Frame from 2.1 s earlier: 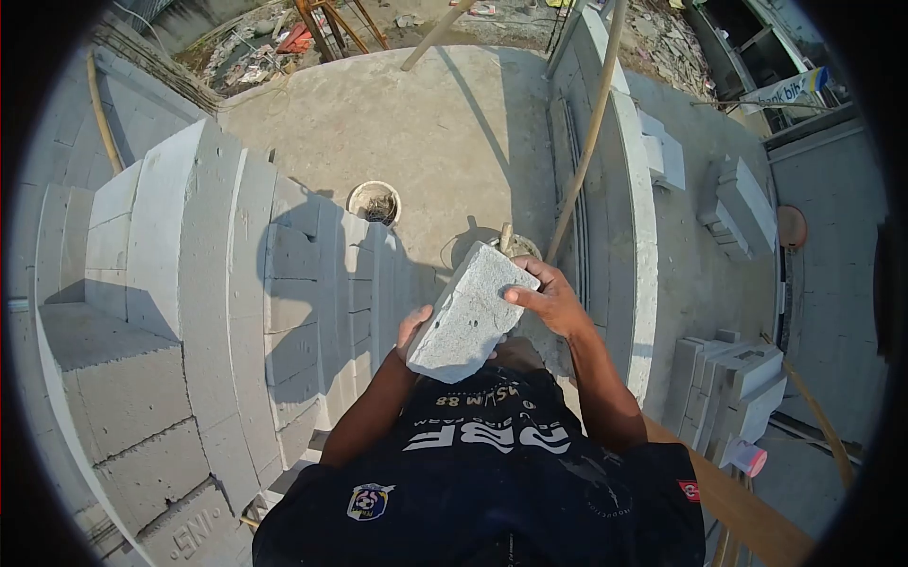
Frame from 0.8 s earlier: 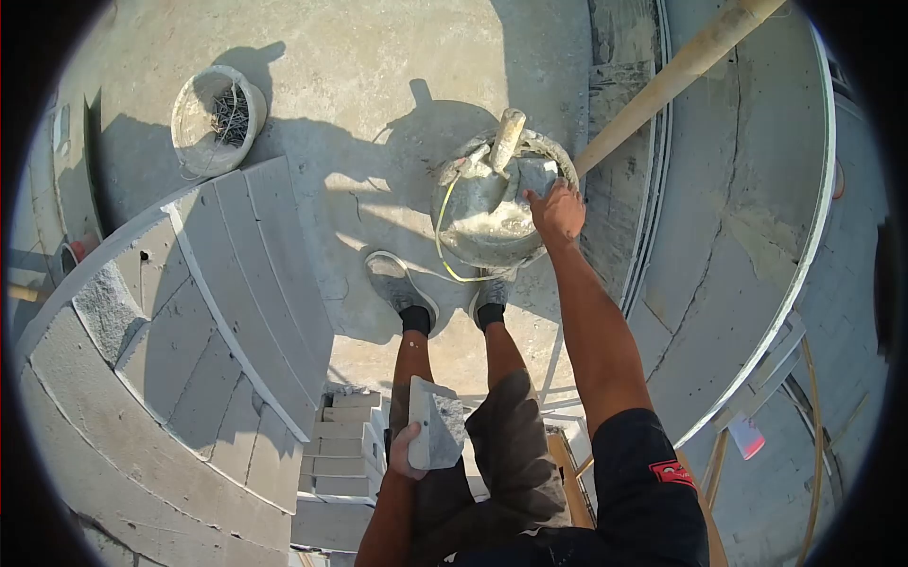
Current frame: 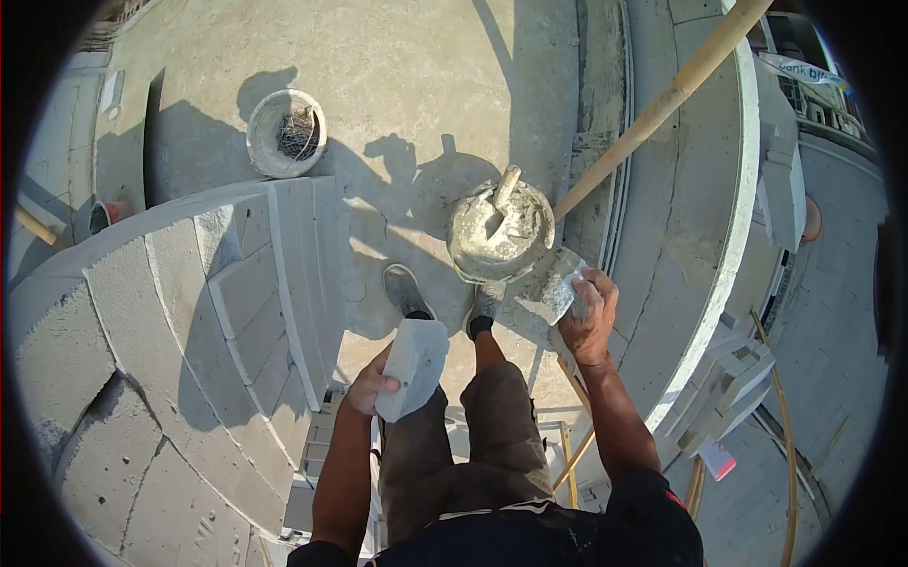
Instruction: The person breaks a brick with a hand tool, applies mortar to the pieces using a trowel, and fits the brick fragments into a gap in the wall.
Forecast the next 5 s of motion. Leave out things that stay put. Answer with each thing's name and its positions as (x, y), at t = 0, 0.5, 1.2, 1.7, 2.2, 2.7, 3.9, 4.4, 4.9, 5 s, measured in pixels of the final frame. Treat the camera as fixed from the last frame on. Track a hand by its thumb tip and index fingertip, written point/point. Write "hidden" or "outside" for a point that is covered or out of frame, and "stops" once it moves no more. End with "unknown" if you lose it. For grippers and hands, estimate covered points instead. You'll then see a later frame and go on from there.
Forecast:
large light-gray brick piece: (413, 369) (432, 350) (451, 365) (430, 338) (452, 336) (454, 341) (451, 351) (450, 340) stops
small light-gray brick piece: (559, 285) (540, 279) (543, 230) (534, 296) (513, 326) (510, 325) (504, 308) (498, 285) stops
left hand: (391, 382)/(417, 341) (430, 380)/(435, 300) (450, 377)/(451, 335) (412, 357)/(429, 298) (444, 381)/(469, 308) (443, 385)/(473, 313) (458, 368)/(472, 309) (430, 325)/(465, 317) (420, 316)/(455, 315) (428, 317)/(458, 314)
right hand: (566, 297)/(577, 278) (546, 303)/(563, 272) (531, 240)/(559, 236) (556, 305)/(558, 284) (535, 331)/(524, 308) (532, 331)/(513, 306) (520, 327)/(506, 281) (518, 306)/(503, 257) (504, 303)/(495, 259) (504, 306)/(493, 261)

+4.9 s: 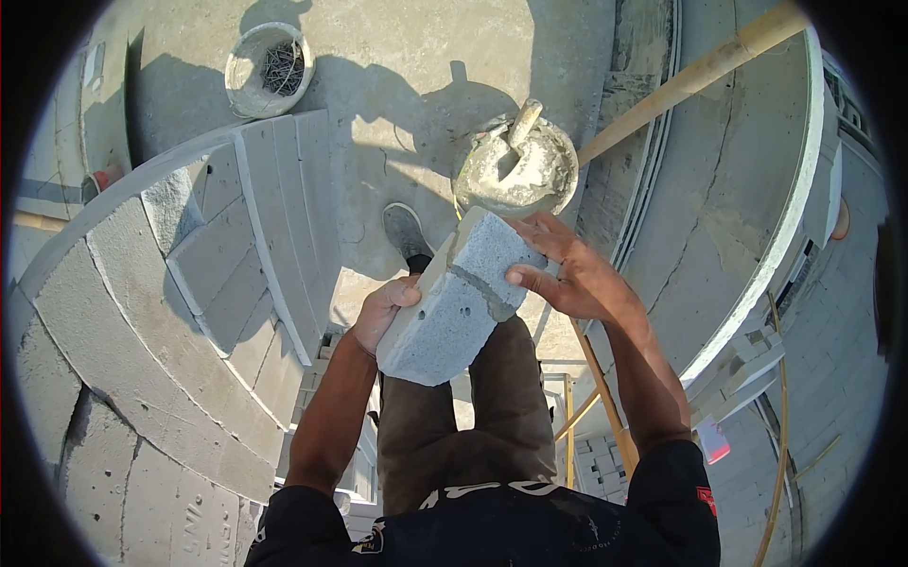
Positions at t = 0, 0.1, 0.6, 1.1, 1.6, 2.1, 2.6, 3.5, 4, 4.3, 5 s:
large light-gray brick piece: (438, 325) (439, 324) (453, 318) (407, 411) hidden hidden hidden hidden hidden hidden hidden
small light-gray brick piece: (497, 255) (496, 257) (523, 248) (512, 360) hidden hidden hidden hidden hidden hidden hidden
left hand: (403, 290)/(449, 284) (411, 293)/(453, 284) (460, 356)/(473, 249) (452, 424)/(428, 382) unknown
right hand: (509, 282)/(502, 221) (509, 285)/(499, 223) (534, 277)/(539, 213) (613, 428)/(564, 297) unknown

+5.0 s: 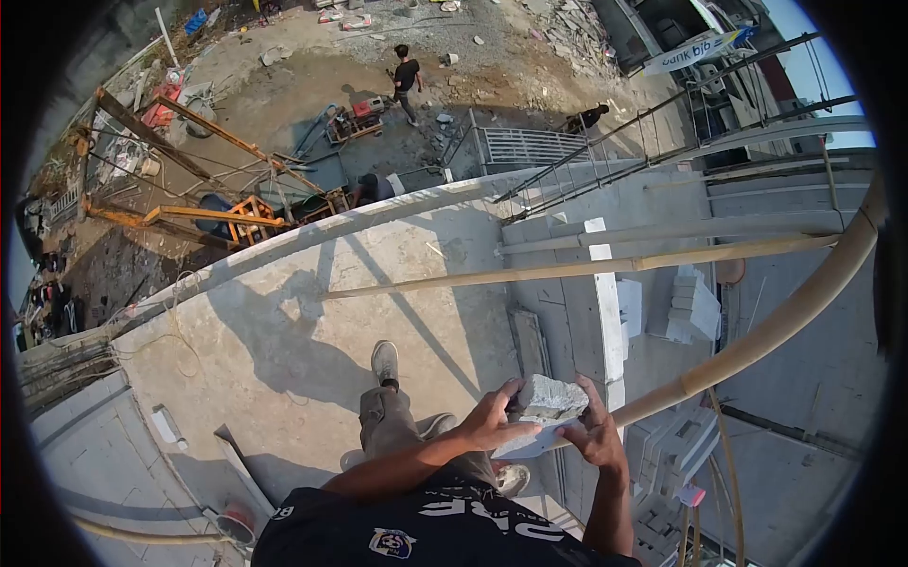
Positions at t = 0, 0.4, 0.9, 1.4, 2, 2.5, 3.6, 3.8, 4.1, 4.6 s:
large light-gray brick piece: (531, 435) (556, 459) (566, 499) (581, 453) (582, 422) (531, 464) (546, 459) stops
small light-gray brick piece: (552, 397) (584, 426) (592, 474) (611, 423) (597, 393) (563, 455) (569, 449) (565, 450) (559, 450) (567, 445)
left hand: (536, 427)/(532, 395) (564, 450)/(566, 413) (575, 493)/(577, 461) (593, 444)/(601, 411) (657, 160)/(655, 137) (787, 173)/(766, 133) (799, 209)/(780, 187) (799, 213)/(785, 193) (799, 210)/(784, 194) (797, 182)/(781, 169)
right hand: (560, 432)/(580, 379) (584, 459)/(610, 412) (585, 502)/(613, 467) (601, 456)/(630, 418) (588, 423)/(613, 399) (550, 473)/(578, 461) (558, 469)/(582, 456) (553, 472)/(578, 457) (547, 473)/(572, 457) (556, 465)/(582, 450)

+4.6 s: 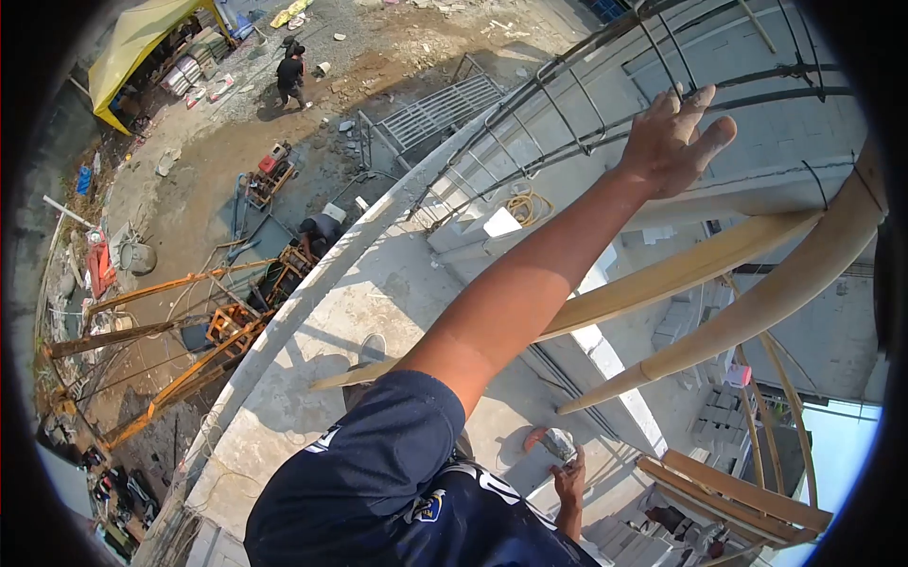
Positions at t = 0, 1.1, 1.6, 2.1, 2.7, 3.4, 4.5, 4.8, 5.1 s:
large light-gray brick piece: (538, 466) (536, 460) (572, 497) (584, 526) (586, 489) (560, 438) stops
small light-gray brick piece: (559, 445) (552, 436) (580, 480) (584, 518) (581, 479) (559, 445) stops
left hand: (737, 134)/(701, 88) (665, 34)/outside (598, 468)/(616, 428) (609, 506)/(583, 498) (583, 471)/(563, 472) (571, 430)/(553, 438) stops
right hand: (553, 469)/(576, 443) (544, 468)/(572, 441) (565, 505)/(593, 485) (582, 536)/(610, 521) (598, 490)/(602, 479) (543, 445)/(538, 452) (548, 458)/(546, 461) (543, 451)/(544, 452) (545, 447)/(543, 449)

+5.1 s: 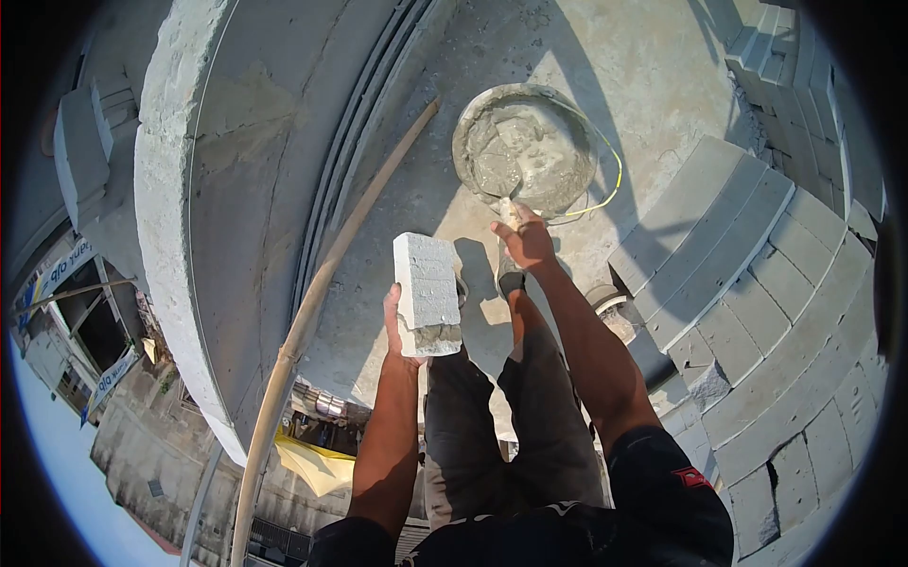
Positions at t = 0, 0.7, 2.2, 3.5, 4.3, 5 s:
large light-gray brick piece: (427, 282) (485, 234) (506, 225) (499, 231) (485, 280) (474, 289)
small light-gray brick piece: (433, 340) (480, 290) (493, 278) (480, 292) (451, 345) (443, 356)
mortar-covered trowel: (501, 184) (548, 227) (564, 215) (582, 210) (582, 223) (597, 288)
left hand: (392, 284)/(435, 266) (445, 225)/(490, 216) (474, 209)/(521, 201) (455, 220)/(511, 207) (434, 284)/(480, 259) (432, 303)/(472, 275)
right hand: (493, 225)/(510, 203) (577, 292)/(583, 260) (590, 266)/(592, 233) (605, 286)/(612, 251) (608, 308)/(615, 265) (625, 371)/(636, 331)

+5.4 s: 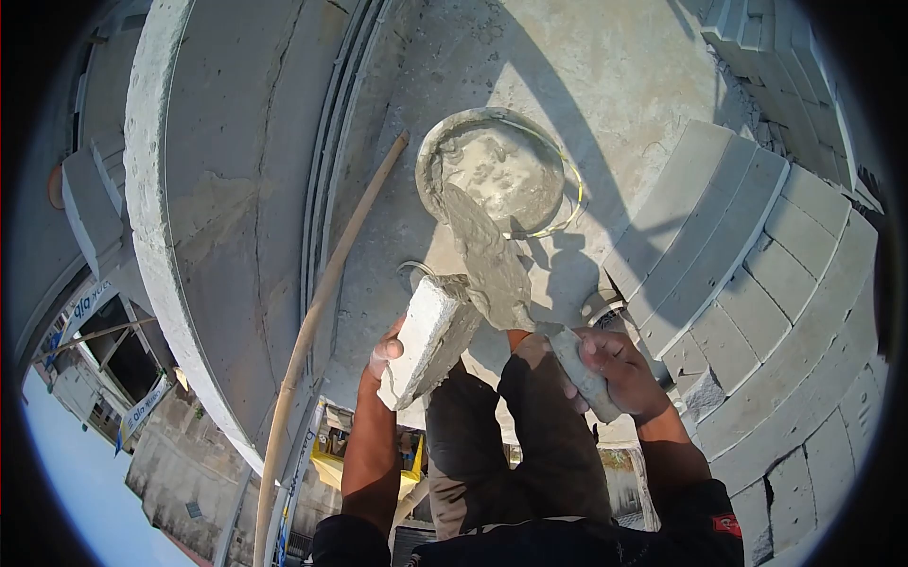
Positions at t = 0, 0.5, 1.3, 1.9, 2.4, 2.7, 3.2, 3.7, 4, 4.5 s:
large light-gray brick piece: (433, 332) (427, 311) (434, 294) (424, 270) (414, 277) (408, 272) (408, 269) (409, 286) (422, 294) (427, 268)
small light-gray brick piece: (404, 390) (405, 378) (422, 361) (439, 316) (432, 312) (420, 305) (424, 299) (423, 331) (434, 341) (433, 314)
mortar-covered trowel: (504, 286) (556, 332) (513, 270) (490, 315) (501, 349) (463, 320) (500, 382) (498, 210) (467, 197) (505, 235)
left hand: (395, 347)/(438, 311) (379, 330)/(434, 286) (386, 296)/(452, 267) (388, 264)/(430, 238) (379, 278)/(413, 246) (380, 277)/(414, 241) (366, 280)/(401, 243) (372, 288)/(412, 257) (385, 293)/(428, 264) (385, 263)/(436, 239)
right hand: (587, 343)/(556, 341) (614, 381)/(600, 388) (571, 347)/(572, 308) (534, 387)/(536, 352) (525, 435)/(535, 401) (501, 387)/(491, 379) (543, 430)/(530, 431) (502, 246)/(524, 245) (467, 228)/(488, 224) (531, 297)/(542, 267)

